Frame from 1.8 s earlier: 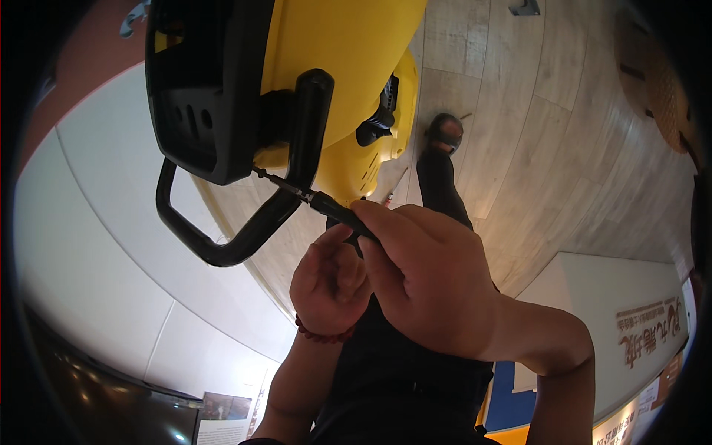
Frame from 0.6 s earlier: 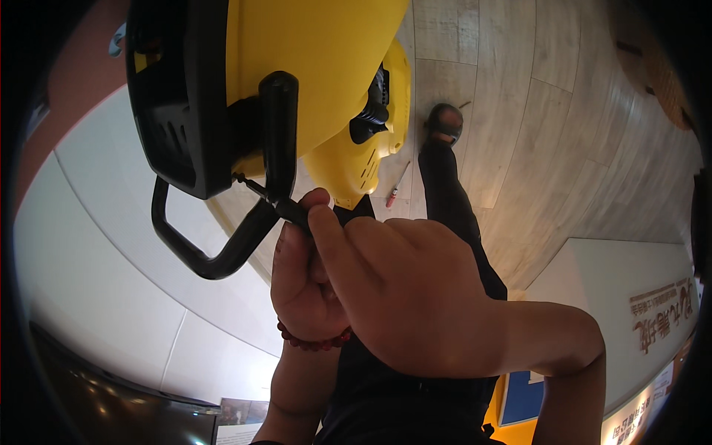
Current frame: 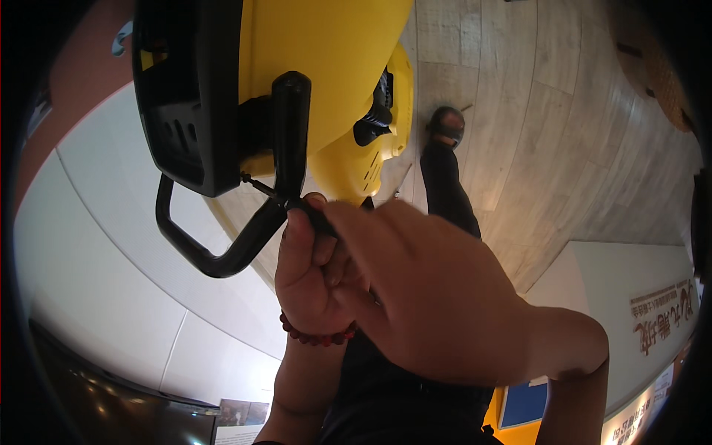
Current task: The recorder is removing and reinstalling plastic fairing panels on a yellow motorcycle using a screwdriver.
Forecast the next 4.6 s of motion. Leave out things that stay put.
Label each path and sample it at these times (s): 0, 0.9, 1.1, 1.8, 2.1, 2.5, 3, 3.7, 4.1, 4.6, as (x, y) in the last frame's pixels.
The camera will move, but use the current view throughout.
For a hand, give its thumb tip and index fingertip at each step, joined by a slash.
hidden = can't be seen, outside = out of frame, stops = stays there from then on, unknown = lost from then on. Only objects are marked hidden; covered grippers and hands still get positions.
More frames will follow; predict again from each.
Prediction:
black-handled screwdriver: (314, 216) (322, 216) (322, 222) (326, 223) (321, 229) (322, 224) (320, 226) (330, 222) (323, 234) (318, 234)
small black screw: (245, 177) (251, 173) (248, 174) (247, 174) (246, 174) (250, 171) (250, 170) stops
left hand: (290, 212)/(318, 191) (296, 216)/(330, 195) (293, 221)/(325, 200) (293, 212)/(332, 203) (280, 219)/(330, 205) (273, 218)/(316, 203) (283, 217)/(325, 209) (279, 203)/(322, 197) (281, 206)/(317, 214) (272, 224)/(319, 212)
right hand: (363, 277)/(350, 219) (349, 263)/(360, 275) (363, 265)/(383, 253) (357, 269)/(371, 260) (362, 246)/(371, 265) (344, 292)/(369, 282) (356, 280)/(392, 265) (360, 252)/(382, 247) (384, 268)/(399, 266) (326, 275)/(346, 307)

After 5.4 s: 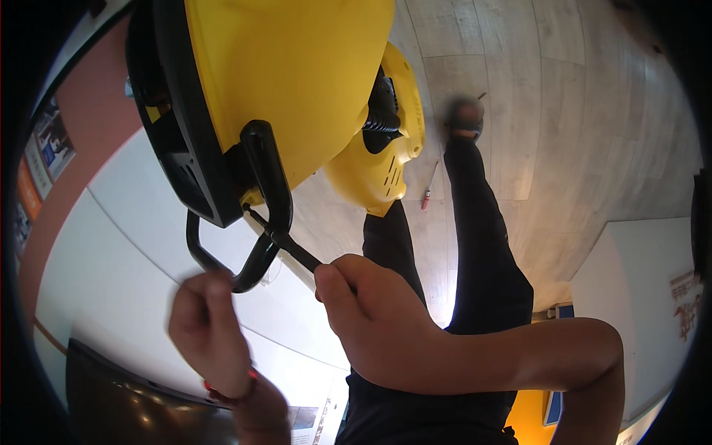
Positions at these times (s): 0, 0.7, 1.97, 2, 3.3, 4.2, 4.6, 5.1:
left hand: (218, 268)/(229, 268) (234, 230)/(214, 229) (243, 230)/(218, 227) (243, 230)/(219, 228) (283, 239)/(319, 235) (277, 244)/(315, 244) (276, 245)/(313, 243) (272, 240)/(314, 245)
right hand: (322, 275)/(331, 303) (322, 286)/(339, 302) (332, 269)/(330, 301) (330, 268)/(327, 303) (341, 286)/(349, 281) (320, 289)/(347, 293) (349, 287)/(367, 280) (317, 283)/(339, 308)

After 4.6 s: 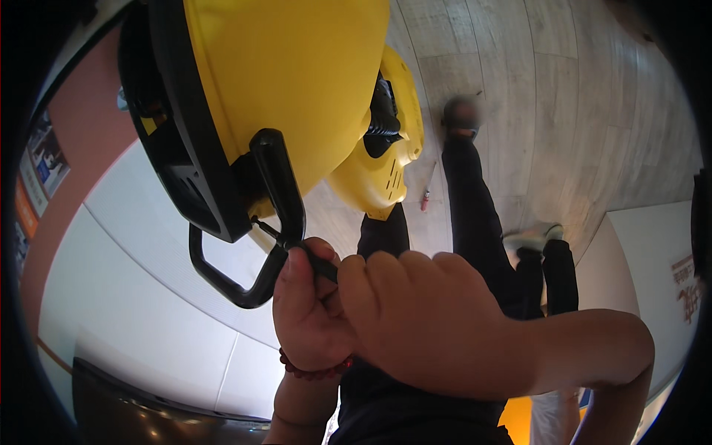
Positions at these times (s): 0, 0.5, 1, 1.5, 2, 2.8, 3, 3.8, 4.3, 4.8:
left hand: (285, 254)/(325, 250) (282, 249)/(326, 252) (283, 249)/(329, 251) (282, 250)/(325, 243) (284, 252)/(324, 244) (280, 251)/(323, 246) (282, 255)/(324, 246) (238, 285)/(240, 270) (231, 240)/(213, 231) (232, 241)/(216, 237)
right hand: (367, 294)/(384, 285) (334, 292)/(356, 316) (344, 314)/(379, 310) (337, 289)/(361, 317) (338, 290)/(352, 310) (346, 297)/(361, 309) (345, 302)/(366, 298) (344, 292)/(346, 319) (348, 290)/(360, 313) (345, 309)/(352, 330)

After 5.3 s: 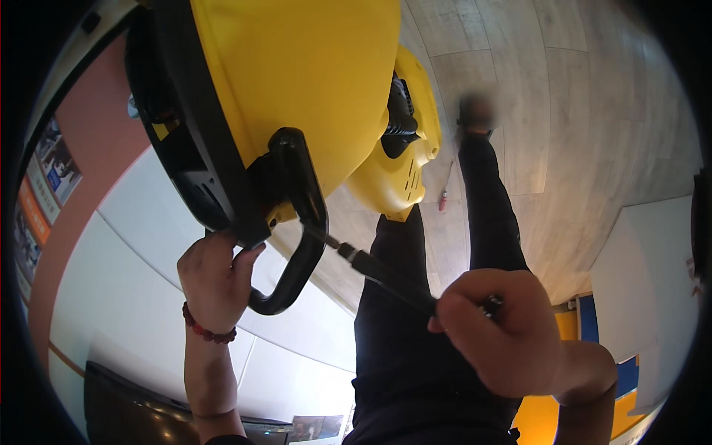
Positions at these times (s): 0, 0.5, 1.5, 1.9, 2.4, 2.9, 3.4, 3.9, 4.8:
black-handled screwdriver: (392, 280) (429, 264) (353, 383) (319, 430) (356, 444) (416, 433) (394, 432) (337, 421) (185, 390)
handful of small dark screws: hidden hidden (166, 347) (149, 382) (152, 403) (169, 397) (200, 405) hidden hidden
left hand: (256, 244)/(239, 241) (268, 237)/(251, 237) (153, 342)/(146, 321) (140, 377)/(126, 361) (157, 397)/(130, 394) (159, 389)/(152, 390) (193, 402)/(196, 407) (220, 384)/(225, 390) (117, 334)/(117, 340)
right hand: (440, 301)/(442, 322) (479, 289)/(466, 308) (381, 415)/(369, 419) outside outside outside/(409, 444) (403, 442)/(388, 437) (343, 431)/(335, 417) (182, 389)/(180, 387)

